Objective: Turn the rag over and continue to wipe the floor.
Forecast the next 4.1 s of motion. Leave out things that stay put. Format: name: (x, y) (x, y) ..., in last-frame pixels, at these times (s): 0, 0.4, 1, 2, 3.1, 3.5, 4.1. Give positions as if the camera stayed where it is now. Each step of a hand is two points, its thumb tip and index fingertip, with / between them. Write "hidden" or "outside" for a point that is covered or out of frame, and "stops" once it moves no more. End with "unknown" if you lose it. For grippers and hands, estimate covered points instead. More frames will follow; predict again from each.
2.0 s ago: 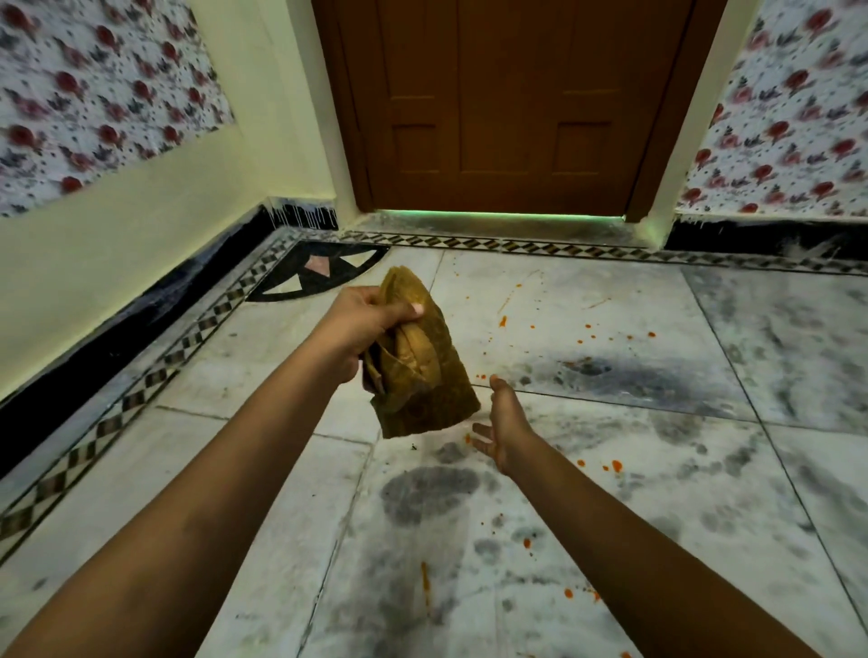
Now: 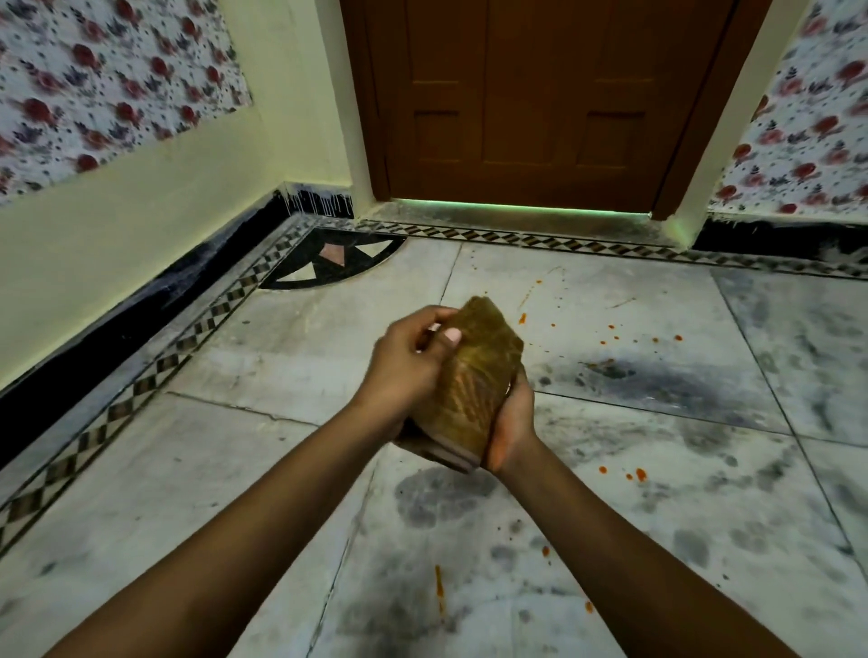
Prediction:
olive-brown folded rag: (468, 383) (431, 413) (452, 376) (485, 324) (503, 306) (510, 305) (528, 330)
left hand: (455, 323)/(470, 313) (409, 377)/(400, 330) (443, 361)/(464, 370) (519, 330)/(506, 313) (531, 316)/(524, 298) (539, 312)/(530, 295) (558, 344)/(559, 325)

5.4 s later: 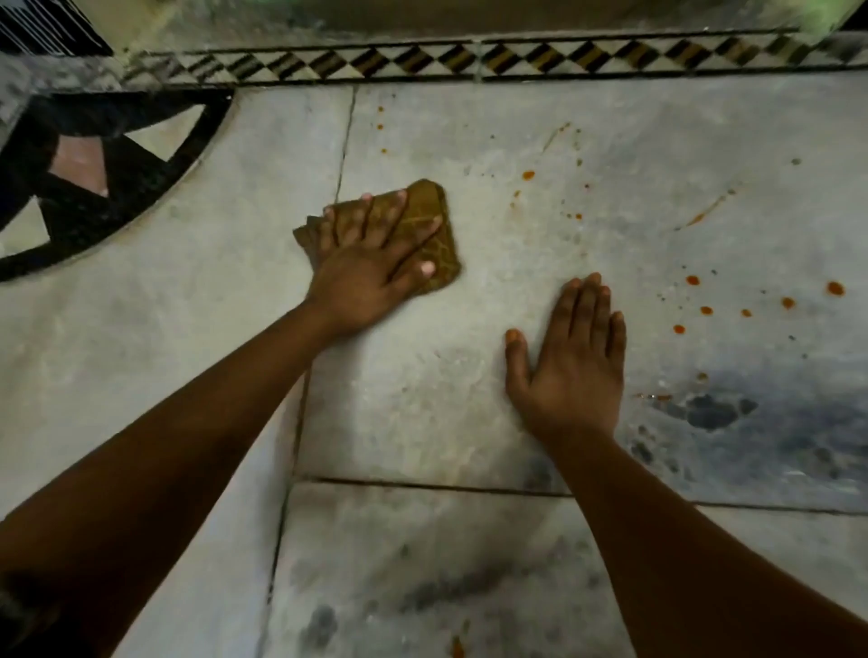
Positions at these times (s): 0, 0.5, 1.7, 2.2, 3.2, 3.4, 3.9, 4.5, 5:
olive-brown folded rag: (381, 239) (415, 152) (449, 197) (503, 235) (577, 327) (537, 205) (520, 171) (579, 150) (687, 175)
left hand: (437, 267)/(438, 216) (466, 174)/(450, 125) (503, 217)/(490, 169) (566, 256)/(548, 207) (632, 346)/(614, 281) (588, 198)/(558, 159) (570, 158)/(529, 120) (650, 145)/(613, 113) (758, 190)/(746, 154)
right hand: (517, 330)/(582, 284) (518, 331)/(580, 286) (517, 335)/(582, 283) (743, 410)/(831, 361) (771, 425)/(856, 387) (772, 425)/(858, 387) (767, 424)/(854, 388) stops

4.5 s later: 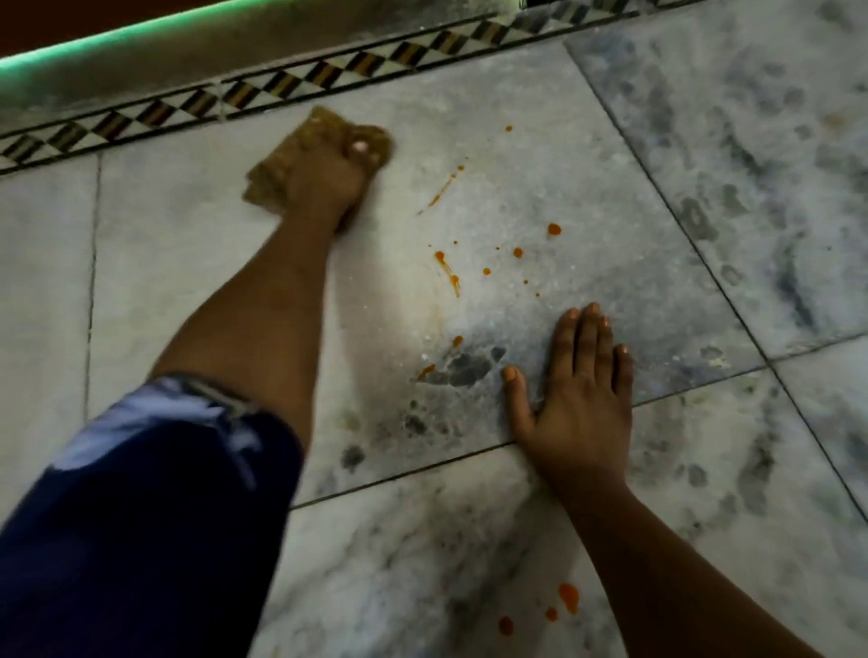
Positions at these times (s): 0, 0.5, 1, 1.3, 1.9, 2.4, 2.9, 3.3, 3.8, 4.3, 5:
olive-brown folded rag: (319, 163) (419, 162) (397, 209) (343, 315) (318, 349) (477, 298) (537, 251) (534, 208) (491, 123) (506, 138) (562, 241)
left hand: (372, 144)/(341, 122) (473, 161)/(463, 131) (456, 220)/(450, 183) (398, 340)/(396, 280) (373, 356)/(363, 298) (536, 320)/(534, 268) (592, 265)/(596, 227) (590, 224)/(581, 186) (553, 124)/(527, 88) (571, 139)/(548, 110) (632, 277)/(613, 208)
right hand: (515, 363)/(577, 311) (513, 362)/(576, 309) (514, 371)/(578, 309) (512, 366)/(578, 309) (613, 341)/(666, 288) stops

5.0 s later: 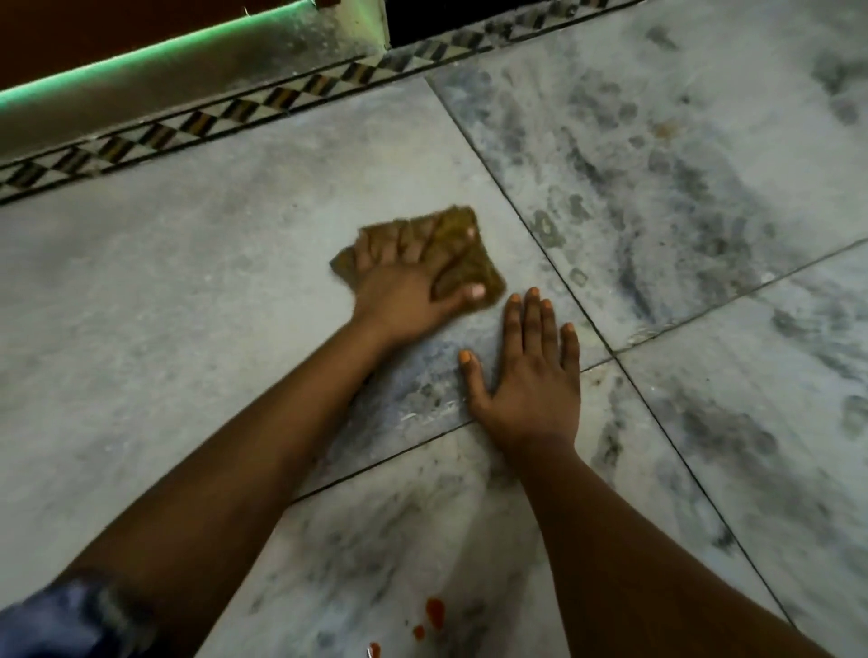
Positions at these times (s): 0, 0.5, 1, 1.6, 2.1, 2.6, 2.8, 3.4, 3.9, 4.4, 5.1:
olive-brown folded rag: (420, 262) (358, 268) (319, 289) (277, 429) outside outside outside outside outside outside outside
left hand: (483, 289)/(466, 226) (421, 285)/(394, 229) (392, 294)/(342, 240) (294, 405)/(283, 371) outside outside outside outside outside outside outside
right hand: (467, 348)/(517, 293) (468, 351)/(520, 291) (467, 355)/(518, 293) (465, 373)/(505, 315) outside/(301, 647) outside outside outside outside outside outside

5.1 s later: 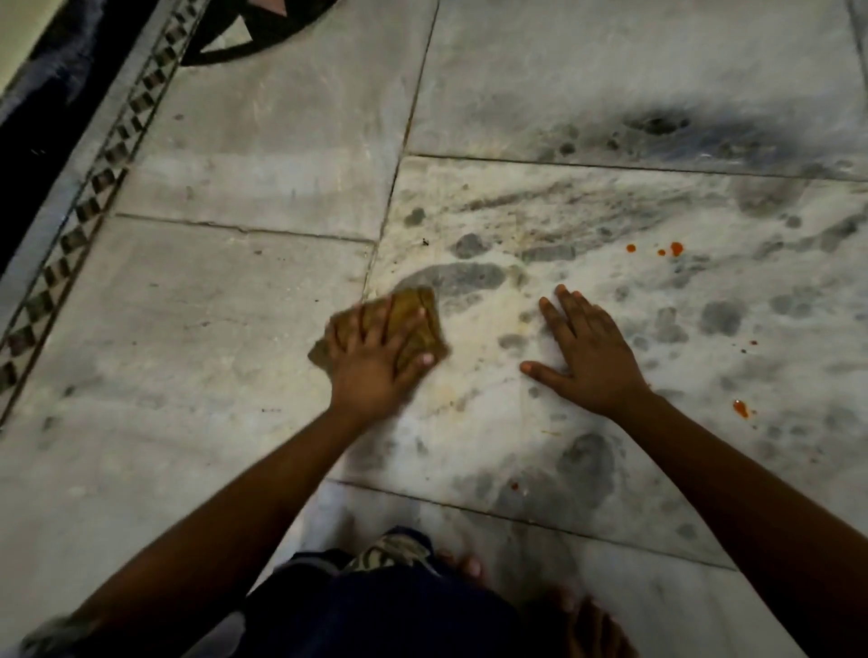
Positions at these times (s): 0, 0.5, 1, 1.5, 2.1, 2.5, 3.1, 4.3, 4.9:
olive-brown folded rag: (381, 336) (387, 391) (430, 441) (449, 370) (558, 326) (533, 218) (575, 192) (665, 185) (718, 224)
left hand: (433, 351)/(420, 305) (427, 426)/(428, 370) (461, 493)/(479, 438) (492, 405)/(499, 357) (591, 374)/(609, 330) (578, 241)/(577, 201) (629, 210)/(623, 172) (714, 215)/(702, 172) (772, 261)/(756, 232)
right hand: (524, 358)/(544, 299) (528, 355)/(545, 296) (593, 340)/(617, 287) (621, 340)/(650, 290) (643, 328)/(663, 287) (699, 335)/(735, 297) (719, 322)/(767, 285) (733, 322)/(773, 284) (835, 415)/outside

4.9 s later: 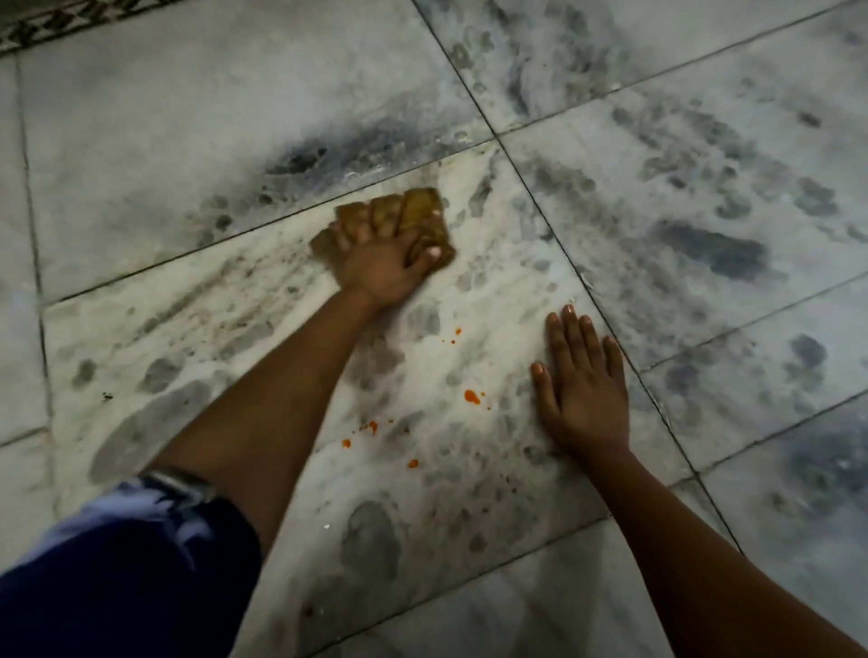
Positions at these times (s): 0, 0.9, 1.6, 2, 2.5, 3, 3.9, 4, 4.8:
olive-brown folded rag: (385, 236) (393, 285) (424, 378) (461, 430) (484, 397) (355, 353) (349, 397) (372, 467) (374, 540)
left hand: (439, 250)/(425, 225) (444, 307)/(430, 259) (471, 416)/(469, 350) (508, 468)/(517, 411) (539, 431)/(540, 376) (406, 376)/(398, 315) (407, 428)/(404, 376) (416, 512)/(427, 458) (402, 597)/(416, 527)
right hand: (538, 363)/(552, 316) (540, 362)/(555, 315) (584, 414)/(588, 365) (579, 413)/(588, 368) (576, 413)/(587, 369) (524, 421)/(545, 368) (488, 427)/(501, 374) (485, 431)/(497, 377) (476, 436)/(497, 376)

